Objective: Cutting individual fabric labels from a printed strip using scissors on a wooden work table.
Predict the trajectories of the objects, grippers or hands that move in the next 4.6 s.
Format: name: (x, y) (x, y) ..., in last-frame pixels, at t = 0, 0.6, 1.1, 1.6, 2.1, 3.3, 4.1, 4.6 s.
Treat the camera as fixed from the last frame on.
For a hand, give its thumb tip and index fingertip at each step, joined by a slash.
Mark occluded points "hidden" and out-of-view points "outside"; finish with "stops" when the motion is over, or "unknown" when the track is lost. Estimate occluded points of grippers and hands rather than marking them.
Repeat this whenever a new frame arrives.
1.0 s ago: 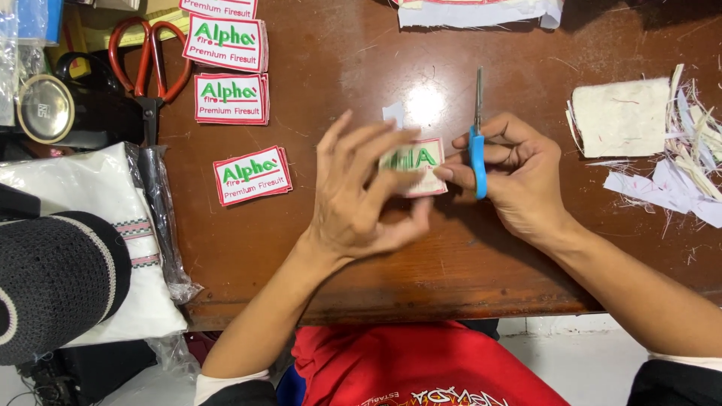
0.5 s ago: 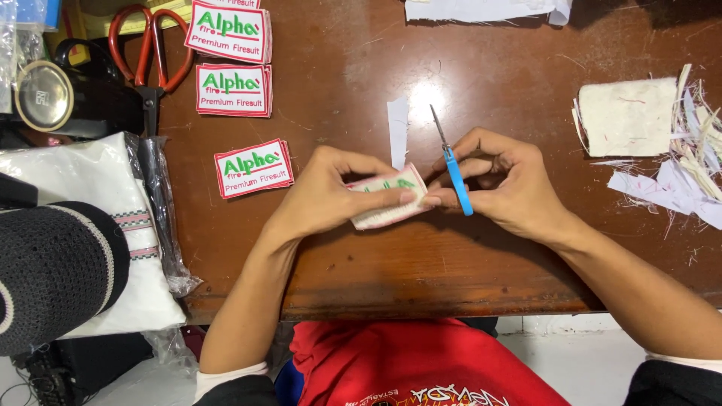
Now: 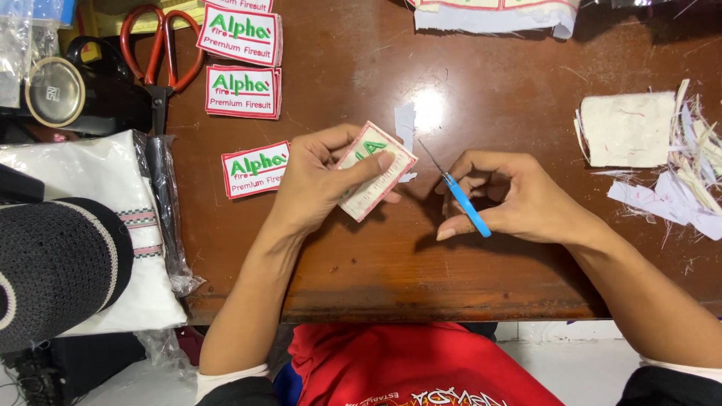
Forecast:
red-bordered Alpha fabric label: (373, 171) (381, 185) (391, 190) (391, 192) (391, 191) (393, 193) stops
small blue-handled scissors: (451, 184) (455, 202) stops
left hand: (392, 161)/(394, 152) (406, 178)/(403, 173) (416, 180)/(409, 181) (418, 182)/(410, 183) (417, 182)/(410, 183) (421, 184)/(413, 183) (423, 187)/(416, 188) (418, 184)/(411, 187)
right hand: (444, 239)/(448, 204) (450, 257)/(453, 216) (452, 255)/(459, 214) (449, 253)/(460, 215) (450, 252)/(457, 214) (449, 251)/(454, 214) (448, 253)/(454, 213) (449, 252)/(460, 217)

